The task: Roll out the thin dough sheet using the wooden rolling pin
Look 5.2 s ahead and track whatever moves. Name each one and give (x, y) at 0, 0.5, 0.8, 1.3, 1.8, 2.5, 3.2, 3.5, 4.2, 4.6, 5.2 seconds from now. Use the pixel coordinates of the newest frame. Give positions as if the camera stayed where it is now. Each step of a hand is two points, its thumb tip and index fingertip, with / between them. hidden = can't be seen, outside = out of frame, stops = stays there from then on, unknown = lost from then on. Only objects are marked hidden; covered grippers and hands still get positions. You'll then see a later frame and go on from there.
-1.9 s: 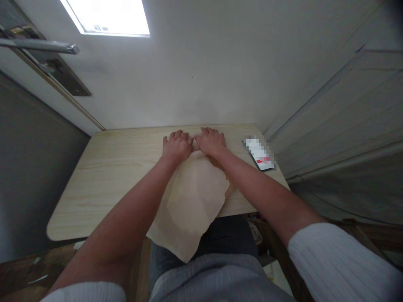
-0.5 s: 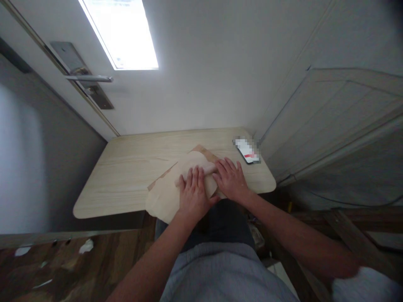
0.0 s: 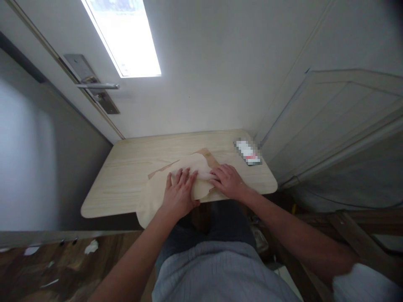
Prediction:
wooden rolling pin: (200, 175) (199, 177) (200, 174) (192, 163) (184, 159) (184, 161) (186, 166) (186, 167) (189, 182) (189, 166) (190, 167)
thin pale dough sheet: (176, 185) (181, 177) (186, 173) (183, 172) (185, 171) (180, 167) stops
brown wooden cutting board: (186, 180) (193, 175) (197, 175) (192, 177) (192, 177) (190, 175) stops
left hand: (199, 200)/(198, 172) (174, 193)/(177, 180) (169, 186)/(173, 174) (164, 186)/(172, 172) (172, 153)/(170, 148) (176, 152)/(174, 145) (180, 162)/(178, 152) (181, 168)/(180, 158) (182, 193)/(182, 183) (184, 169)/(183, 164) (183, 154)/(181, 147)
right hand: (210, 181)/(211, 176) (208, 188)/(210, 185) (208, 188)/(209, 188) (205, 174)/(205, 171) (192, 158)/(193, 154) (188, 148)/(191, 140) (190, 158)/(194, 149) (192, 165)/(196, 153) (201, 188)/(202, 175) (199, 165)/(199, 162) (194, 151)/(198, 147)

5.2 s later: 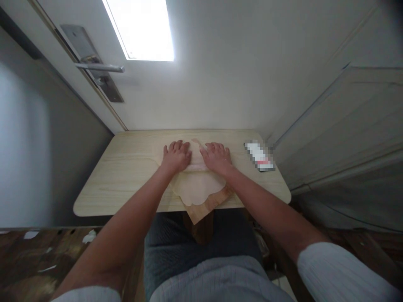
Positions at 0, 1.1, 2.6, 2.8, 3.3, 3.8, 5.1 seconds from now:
wooden rolling pin: (197, 168) (196, 175) (198, 196) (198, 198) (217, 174) (219, 168) (216, 164)
thin pale dough sheet: (191, 169) (191, 169) (191, 169) (191, 169) (190, 170) (187, 171) (191, 184)
brown wooden cutting board: (198, 177) (198, 177) (198, 177) (198, 177) (198, 176) (198, 177) (208, 181)
left hand: (190, 153)/(188, 144) (191, 164)/(190, 155) (189, 203)/(189, 189) (188, 205)/(190, 194) (195, 208)/(193, 187) (214, 214)/(203, 189) (245, 214)/(241, 192)
right hand: (202, 150)/(206, 146) (202, 165)/(206, 154) (202, 218)/(206, 194) (207, 212)/(208, 195) (226, 187)/(228, 181) (228, 181)/(230, 176) (224, 174)/(225, 167)

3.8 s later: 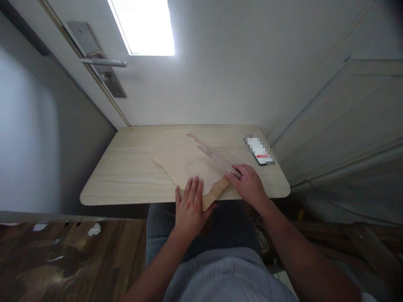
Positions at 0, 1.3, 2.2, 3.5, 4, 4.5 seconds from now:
wooden rolling pin: (219, 161) (217, 157) (212, 162) (205, 159) stops
thin pale dough sheet: (188, 164) (192, 177) (196, 175) stops
brown wooden cutting board: (198, 169) (209, 175) (213, 173) stops
left hand: (213, 204)/(203, 181) (244, 205)/(240, 184) (197, 189)/(196, 177) (197, 147)/(193, 150) stops
right hand: (228, 174)/(230, 169) (224, 166)/(225, 160) (225, 168)/(224, 162) (214, 145)/(217, 148) (212, 149)/(216, 149) (210, 146)/(213, 143)

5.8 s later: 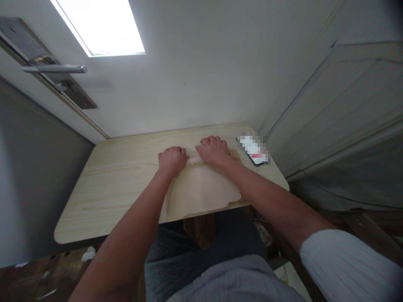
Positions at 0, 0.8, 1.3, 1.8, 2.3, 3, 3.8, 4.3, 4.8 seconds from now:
wooden rolling pin: (194, 160) (194, 156) (194, 156) (196, 161) (203, 173) (210, 159) (208, 153) (211, 156) (217, 168)
left hand: (183, 151)/(182, 156) (181, 141)/(178, 148) (182, 141)/(179, 147) (186, 154)/(185, 149) (196, 181)/(196, 173) (206, 155)/(202, 147) (200, 141)/(199, 141) (204, 148)/(202, 146) (213, 175)/(210, 166)
right hand: (198, 146)/(202, 143) (195, 139)/(202, 137) (196, 138)/(202, 136) (203, 149)/(206, 143) (210, 178)/(212, 170) (216, 149)/(220, 143) (208, 139)/(215, 134) (214, 144)/(219, 139) (222, 174)/(225, 164)

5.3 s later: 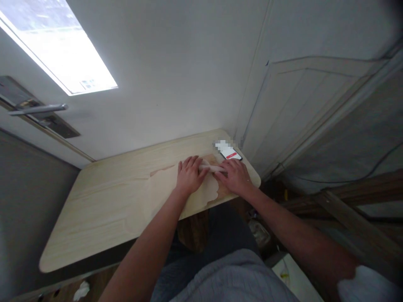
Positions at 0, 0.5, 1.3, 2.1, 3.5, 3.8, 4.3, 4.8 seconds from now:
wooden rolling pin: (210, 168) (200, 171) (187, 166) (184, 162) (191, 171) (192, 177) (178, 173) (168, 178)
thin pale dough sheet: (174, 194) (166, 194) (155, 201) stops
brown wooden cutting board: (190, 187) (180, 188) (169, 192) stops
left hand: (208, 168)/(205, 160) (195, 171)/(193, 165) (178, 159)/(176, 162) (177, 154)/(176, 159) (184, 172)/(182, 163) (187, 185)/(185, 174) (170, 184)/(169, 179) (165, 185)/(163, 180)
right hand: (216, 173)/(219, 168) (203, 177)/(206, 171) (190, 161)/(194, 155) (186, 151)/(191, 155) (194, 178)/(195, 165) (199, 191)/(198, 175) (189, 170)/(189, 165) (166, 165)/(171, 159)

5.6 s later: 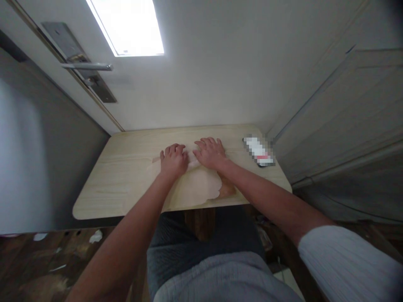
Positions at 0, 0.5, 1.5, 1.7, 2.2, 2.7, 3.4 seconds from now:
wooden rolling pin: (193, 163) (197, 163) (208, 175) (210, 179) (213, 179) (211, 141) (191, 141)
left hand: (186, 153)/(185, 147) (192, 158)/(190, 149) (206, 180)/(205, 167) (210, 189)/(210, 175) (207, 188)/(212, 179) (165, 154)/(159, 147) (161, 163)/(156, 165)
right hand: (195, 151)/(196, 142) (198, 154)/(198, 146) (210, 180)/(212, 162) (216, 190)/(217, 170) (219, 188)/(219, 177) (217, 156)/(220, 156) (198, 154)/(199, 151)

